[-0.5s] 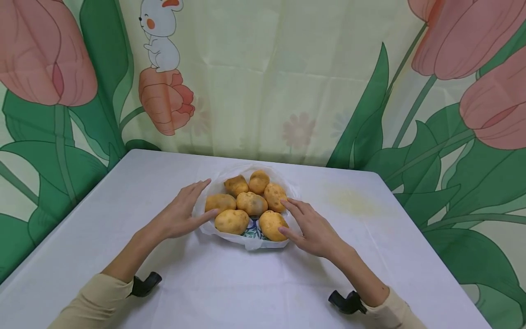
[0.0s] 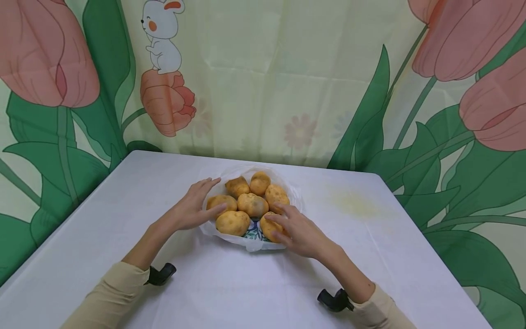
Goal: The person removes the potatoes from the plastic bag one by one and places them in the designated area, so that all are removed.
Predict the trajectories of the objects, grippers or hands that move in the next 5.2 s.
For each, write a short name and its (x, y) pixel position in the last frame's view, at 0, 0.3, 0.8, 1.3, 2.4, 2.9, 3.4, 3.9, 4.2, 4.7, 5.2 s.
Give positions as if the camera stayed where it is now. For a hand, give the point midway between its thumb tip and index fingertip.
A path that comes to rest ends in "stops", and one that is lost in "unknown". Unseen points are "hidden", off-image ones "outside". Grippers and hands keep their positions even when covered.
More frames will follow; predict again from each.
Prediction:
yellow potato: (273, 228) (273, 226) (273, 226) (273, 225) (279, 214) (289, 202) (304, 193) (313, 188) (315, 189) (312, 191) (306, 192)
white plastic bag: (251, 212) (251, 212) (251, 211) (251, 211) (249, 210) (249, 210) (248, 209) (247, 207) (245, 206) (241, 205) (239, 203)
left hand: (224, 193) (225, 189) (225, 187) (220, 191) (212, 188) (209, 186) (204, 183) (201, 182) (198, 181) (192, 179) (191, 178)
right hand: (271, 228) (270, 231) (271, 233) (271, 232) (276, 219) (287, 206) (303, 195) (312, 191) (314, 190) (310, 192) (305, 193)

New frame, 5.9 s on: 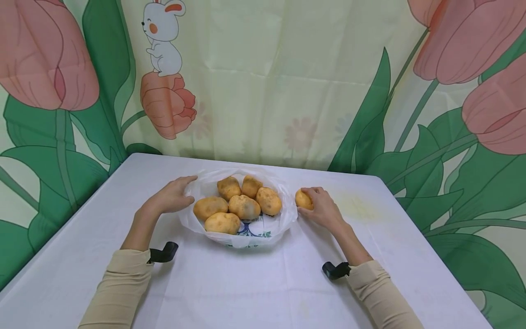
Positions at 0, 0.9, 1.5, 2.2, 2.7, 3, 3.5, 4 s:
right hand: (303, 200) (298, 187) (278, 191) (265, 198) stops

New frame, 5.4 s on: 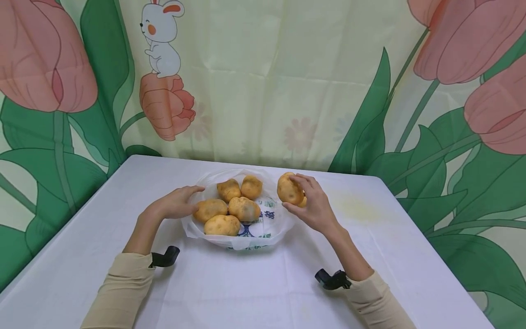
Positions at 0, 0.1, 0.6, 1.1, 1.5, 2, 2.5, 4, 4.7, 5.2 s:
yellow potato with brown spots: (290, 189) (293, 188) (305, 184) (316, 185) (324, 187) (329, 190) (331, 197) (335, 202) stops
right hand: (289, 192) (293, 191) (304, 186) (316, 186) (325, 189) (331, 191) (333, 197) (330, 195) (320, 188) (306, 186)

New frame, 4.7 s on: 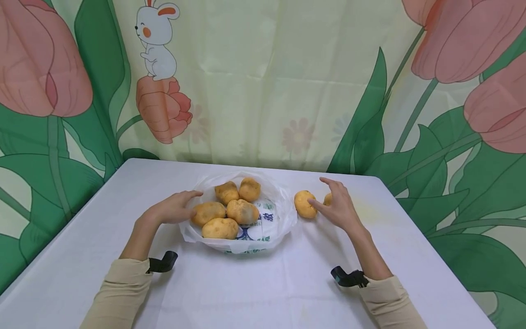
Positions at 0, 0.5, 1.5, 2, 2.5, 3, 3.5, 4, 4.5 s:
right hand: (319, 190) (305, 188) (276, 189) (259, 197) (248, 206) (242, 211) stops

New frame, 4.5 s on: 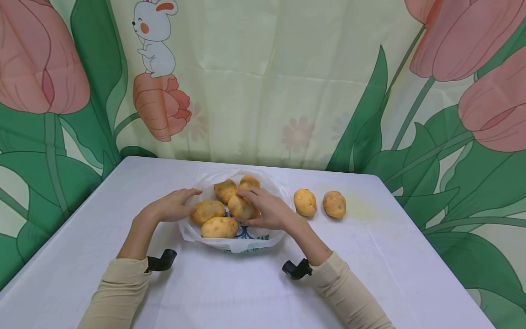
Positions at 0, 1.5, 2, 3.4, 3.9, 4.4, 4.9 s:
potato with a grey patch: (242, 207) (284, 188) (297, 186) (336, 188) (348, 189) (357, 192) (358, 198)
right hand: (244, 210) (286, 190) (299, 189) (341, 188) (353, 189) (361, 191) (363, 199)

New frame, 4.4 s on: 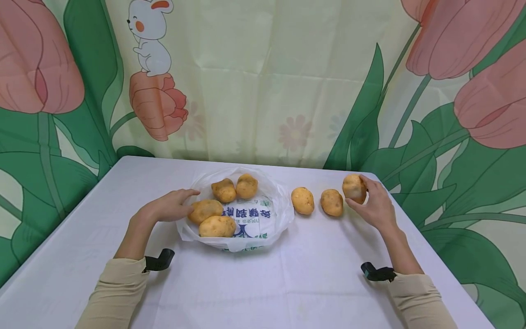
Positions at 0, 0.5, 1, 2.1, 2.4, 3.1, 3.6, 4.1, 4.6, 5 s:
potato with a grey patch: (354, 189) (355, 195) (356, 202) (352, 201) stops
right hand: (359, 189) (361, 196) (360, 201) (355, 200) (351, 198) (333, 190) (318, 188) (300, 189) (282, 190) (267, 195)

